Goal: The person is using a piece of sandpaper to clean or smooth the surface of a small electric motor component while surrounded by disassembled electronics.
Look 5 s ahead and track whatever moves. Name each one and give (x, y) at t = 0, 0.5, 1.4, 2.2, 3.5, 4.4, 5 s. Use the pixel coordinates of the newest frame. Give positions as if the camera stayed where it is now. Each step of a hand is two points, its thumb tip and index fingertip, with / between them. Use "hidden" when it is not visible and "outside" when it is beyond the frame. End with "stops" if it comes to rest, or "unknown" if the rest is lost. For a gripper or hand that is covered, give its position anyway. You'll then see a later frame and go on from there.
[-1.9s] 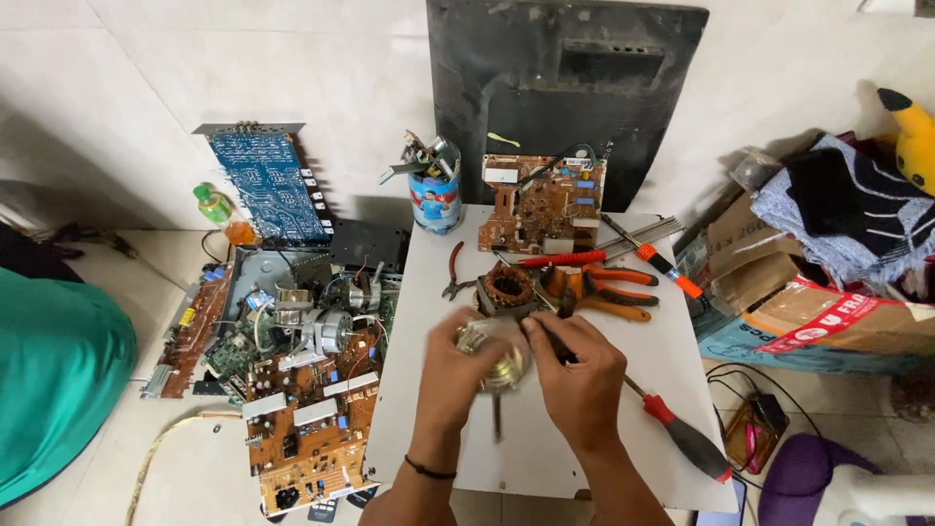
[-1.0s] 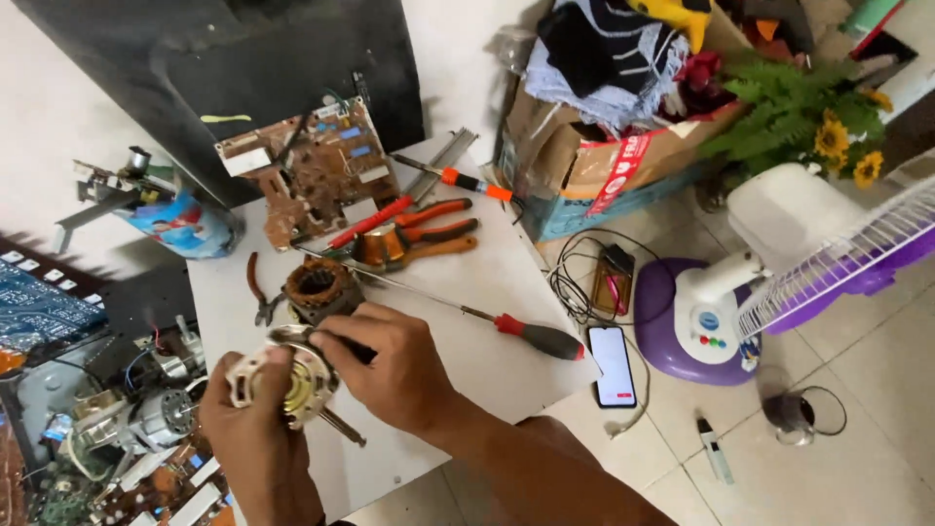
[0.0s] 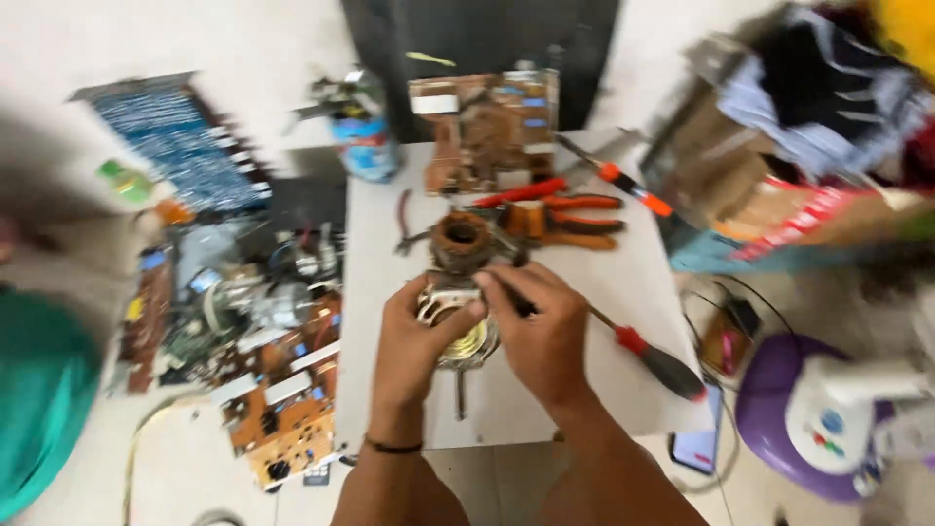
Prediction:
brass-colored motor end cap with rod: (459, 327) (512, 332) (490, 304) (503, 321) (513, 332) (496, 307) (503, 318)
dark piece of sandpaper: (513, 297) (569, 302) (568, 310) (571, 307) stops
left hand: (487, 313)/(458, 280) (549, 323)/(523, 308) (511, 284)/(493, 285) (526, 305)/(506, 293) (546, 329)/(524, 308) (507, 287)/(497, 279) (521, 304)/(508, 286)
right hand: (481, 278)/(478, 275) (542, 279)/(543, 272) (534, 288)/(538, 280) (540, 283)/(542, 279) (543, 279)/(543, 276) (537, 288)/(542, 273) (542, 291)/(548, 271)

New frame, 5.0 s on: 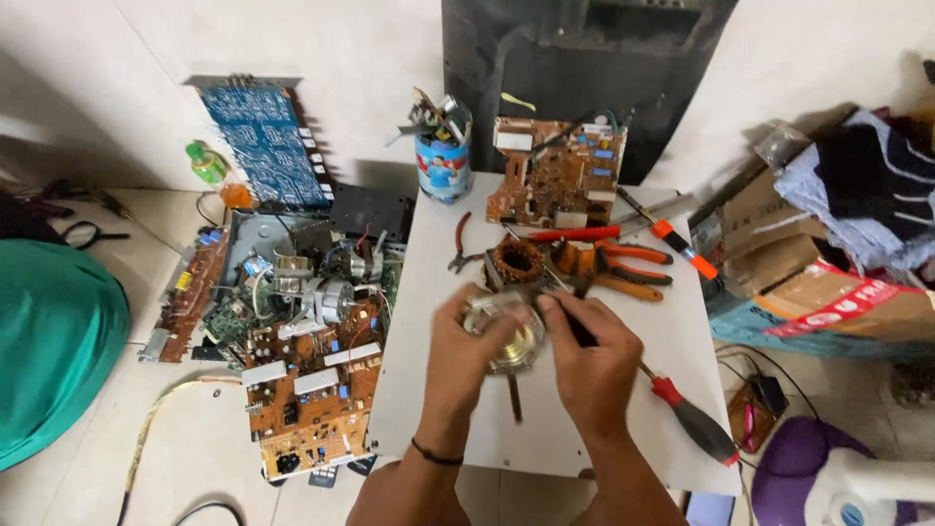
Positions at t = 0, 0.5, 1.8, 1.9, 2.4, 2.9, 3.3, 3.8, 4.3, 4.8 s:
brass-colored motor end cap with rod: (505, 333) (510, 341) (482, 304) (480, 305) (475, 319) (476, 316) (467, 311) (493, 319) (493, 320) (501, 307)
dark piece of sandpaper: (576, 324) (573, 330) (538, 346) (538, 347) (536, 341) (518, 345) (514, 352) (520, 363) (540, 342) (543, 320)
left hand: (523, 321)/(511, 303) (542, 338)/(511, 325) (446, 285)/(495, 248) (445, 285)/(494, 249) (453, 280)/(463, 285) (463, 276)/(460, 295) (469, 274)/(456, 295) (507, 286)/(480, 303) (484, 276)/(486, 299) (488, 281)/(489, 291)
right hand: (544, 308)/(549, 289) (591, 287)/(589, 279) (500, 350)/(498, 329) (498, 351)/(496, 330) (537, 312)/(532, 299) (529, 314)/(534, 302) (522, 317)/(521, 304) (538, 308)/(534, 297) (564, 290)/(564, 283) (527, 313)/(528, 291)

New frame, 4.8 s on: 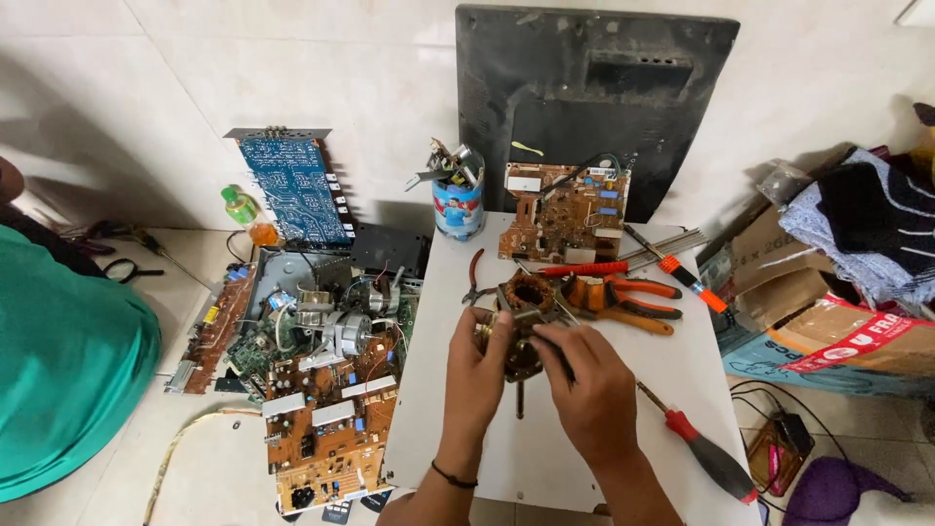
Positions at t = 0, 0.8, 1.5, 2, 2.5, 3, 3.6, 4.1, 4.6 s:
dark piece of sandpaper: (557, 357) (553, 364) (557, 392) (558, 381) (568, 360) (563, 367) (557, 369) (550, 385) (552, 385)
left hand: (503, 318)/(504, 327) (525, 329)/(512, 341) (473, 315)/(483, 327) (465, 313)/(489, 322) (501, 319)/(528, 329) (496, 320)/(520, 308) (501, 321)/(522, 312) (495, 319)/(517, 316) (489, 318)/(515, 312)
right hand: (541, 349)/(541, 328) (545, 349)/(547, 330) (542, 351)/(547, 331) (570, 336)/(564, 324) (552, 347)/(554, 321) (546, 348)/(552, 326) (541, 347)/(545, 325) (528, 359)/(529, 341) (533, 358)/(534, 340)

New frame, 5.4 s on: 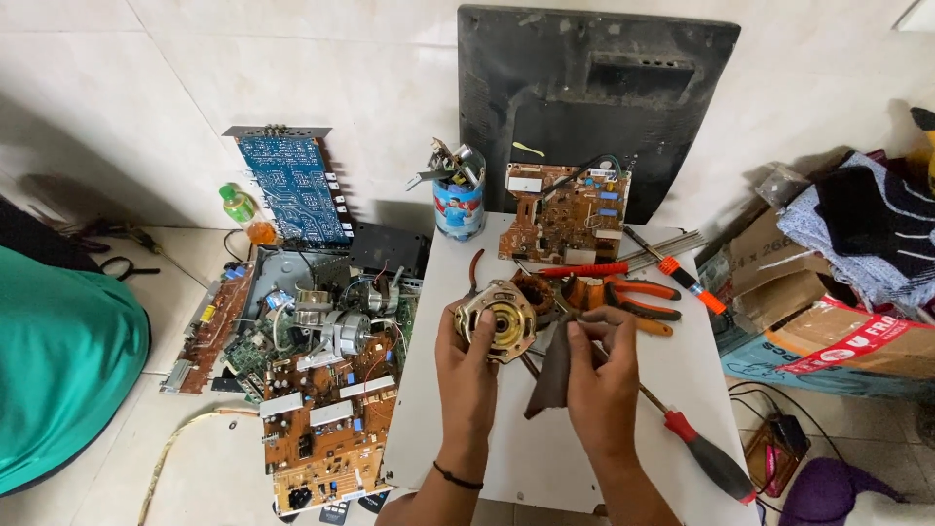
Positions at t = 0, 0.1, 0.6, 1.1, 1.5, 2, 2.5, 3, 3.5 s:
brass-colored motor end cap with rod: (500, 321) (498, 321) (487, 317) (489, 310) (493, 324) (499, 324) (494, 329) (480, 326) (450, 321)
dark piece of sandpaper: (552, 371) (541, 375) (522, 369) (520, 368) (530, 355) (524, 375) (518, 379) (519, 372) (594, 327)
left hand: (486, 316)/(491, 300) (485, 319)/(486, 300) (471, 318)/(477, 307) (470, 320)/(475, 316) (485, 321)/(461, 299) (493, 313)/(489, 285) (481, 317)/(481, 292) (458, 308)/(455, 289) (434, 298)/(432, 290)
right hand: (573, 331)/(586, 317) (550, 339)/(544, 326) (512, 358)/(530, 309) (505, 378)/(521, 320) (527, 361)/(533, 329) (531, 367)/(529, 354) (523, 372)/(523, 358) (523, 370)/(525, 345) (616, 317)/(597, 301)

